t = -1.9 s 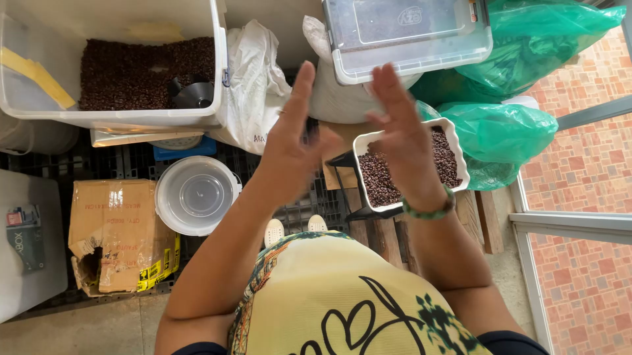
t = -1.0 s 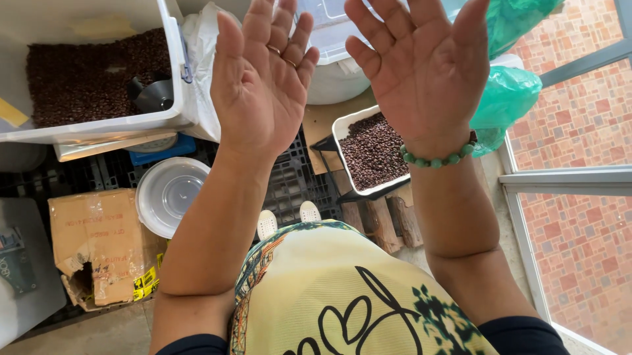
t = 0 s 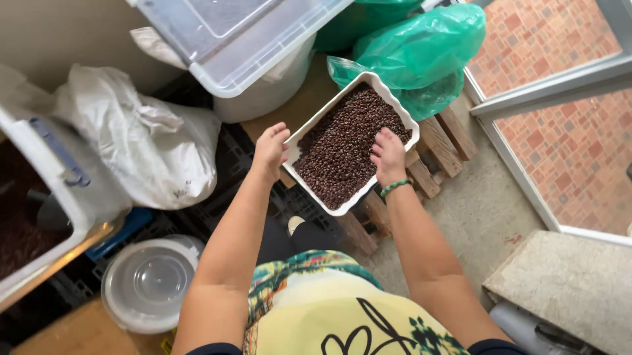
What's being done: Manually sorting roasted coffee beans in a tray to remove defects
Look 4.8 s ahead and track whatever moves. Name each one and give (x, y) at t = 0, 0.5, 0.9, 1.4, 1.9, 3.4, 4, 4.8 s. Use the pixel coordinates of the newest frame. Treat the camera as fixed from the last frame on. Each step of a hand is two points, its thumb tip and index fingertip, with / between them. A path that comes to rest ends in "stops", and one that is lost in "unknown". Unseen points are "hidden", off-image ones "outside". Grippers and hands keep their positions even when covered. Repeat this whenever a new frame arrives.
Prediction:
white scalloped tray of coffee beans: (350, 143) (355, 145) (353, 144) (348, 123) (314, 63) outside outside outside
left hand: (288, 131)/(283, 124) (297, 149)/(291, 135) (286, 160)/(292, 145) (264, 150)/(273, 127) (207, 118)/(209, 74) (183, 54)/(166, 28) outside outside
right hand: (378, 132)/(383, 127) (364, 165)/(382, 157) (371, 175)/(384, 172) (377, 165)/(387, 155) (368, 114)/(382, 85) (294, 6)/outside outside outside

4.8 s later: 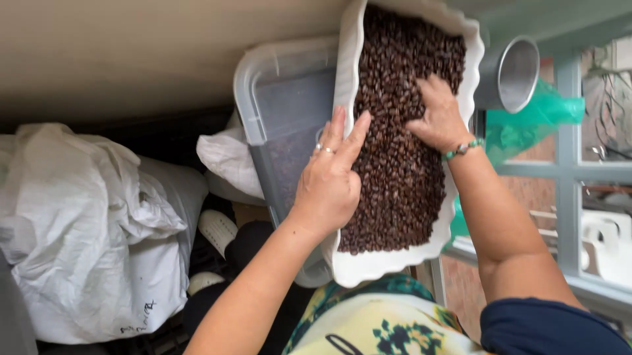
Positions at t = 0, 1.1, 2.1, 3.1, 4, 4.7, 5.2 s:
white scalloped tray of coffee beans: (400, 138) (418, 145) (399, 128) (421, 141) (416, 150) stops
metal cup with some beans: (508, 76) (508, 76) (508, 76) (497, 58) (524, 85) stops
left hand: (341, 171)/(367, 116) (345, 182)/(368, 120) (348, 191)/(362, 129) (349, 189)/(365, 128) (347, 186)/(360, 129) stops
right hand: (400, 125)/(413, 82) (409, 118)/(411, 82) (472, 43)/(481, 2) (461, 98)/(474, 107) (478, 127)/(477, 114) (424, 139)/(420, 136) (430, 141)/(425, 140)

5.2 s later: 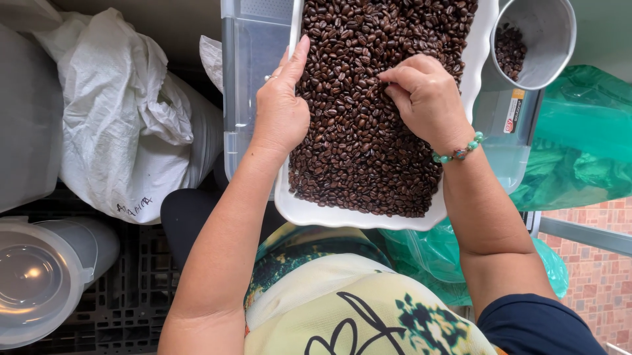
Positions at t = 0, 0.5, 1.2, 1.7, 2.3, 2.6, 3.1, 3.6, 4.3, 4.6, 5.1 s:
left hand: (287, 105)/(305, 39) (287, 105)/(305, 39) (345, 86)/(317, 32) (340, 83)/(325, 34) (337, 81)/(324, 36) (336, 70)/(324, 38) (333, 67)/(324, 38) (331, 51)/(320, 37) (316, 32)/(318, 38) stops
right hand: (391, 82)/(382, 76) (388, 67)/(385, 52) (390, 70)/(376, 43) (359, 64)/(357, 59) (522, 6)/(509, 15) (539, 41)/(530, 43) (522, 46)/(517, 46) (411, 73)/(415, 43) (446, 41)/(441, 9) (423, 58)/(429, 15) (405, 48)/(397, 27)

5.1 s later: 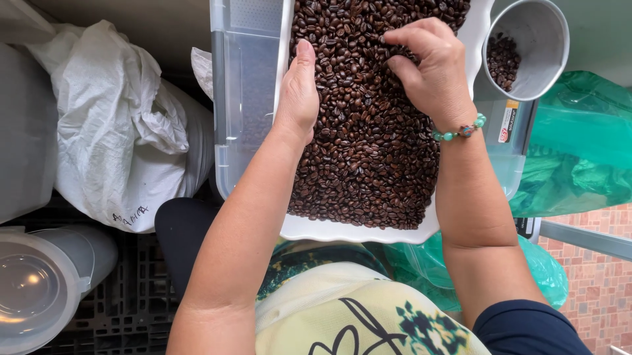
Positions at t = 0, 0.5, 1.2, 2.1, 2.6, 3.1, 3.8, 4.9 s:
left hand: (301, 45)/(310, 47) (302, 40)/(330, 43) (298, 41)/(323, 49) (296, 40)/(327, 48) (295, 40)/(318, 42) (292, 39)/(332, 48) (294, 39)/(327, 46) (289, 26)/(310, 34)
right hand: (395, 58)/(386, 37) (355, 72)/(346, 63) (369, 70)/(365, 61) (347, 63)/(338, 52) (340, 69)/(340, 69) (350, 69)/(343, 58) (383, 52)/(379, 40) (383, 39)/(376, 27)

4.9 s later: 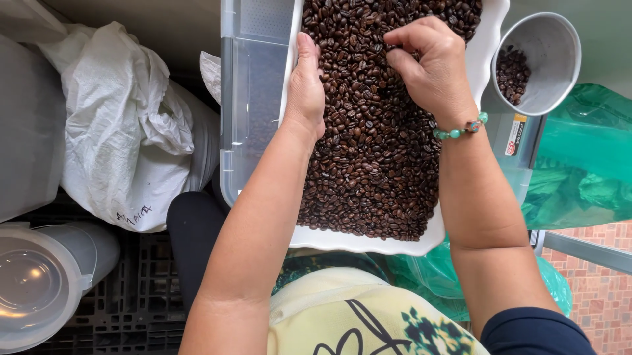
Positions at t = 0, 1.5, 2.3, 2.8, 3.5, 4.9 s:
left hand: (299, 37)/(319, 43) (296, 38)/(318, 41) (293, 37)/(308, 38) (296, 36)/(311, 40) (298, 34)/(312, 37) (307, 33)/(333, 36)
right hand: (392, 51)/(386, 39) (376, 34)/(373, 40) (455, 73)/(449, 50) (393, 85)/(377, 31) (387, 117)/(357, 91) (382, 83)/(378, 69)

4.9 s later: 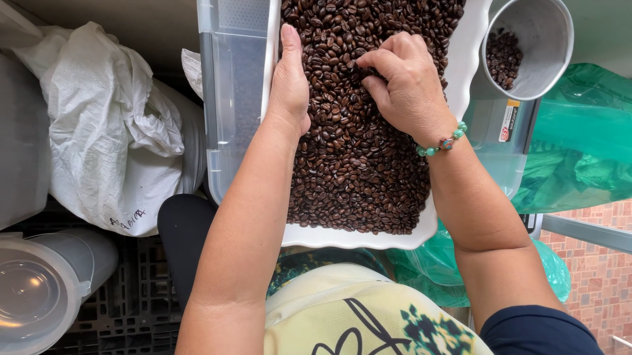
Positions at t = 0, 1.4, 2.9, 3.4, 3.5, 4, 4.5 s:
white scalloped tray of coffee beans: (363, 112) (363, 112) (349, 113) (348, 112) (348, 114) stops
left hand: (285, 26)/(316, 27) (322, 39)/(323, 22) (255, 60)/(270, 29) (253, 57)/(267, 32) (256, 57)/(266, 39) (263, 47)/(261, 58) (263, 47)/(265, 57)
right hand: (368, 75)/(362, 60) (377, 77)/(365, 66) (360, 99)/(354, 102) (360, 105)/(353, 101) (361, 102)/(357, 103) (516, 48)/(517, 54) (377, 165)/(368, 158)

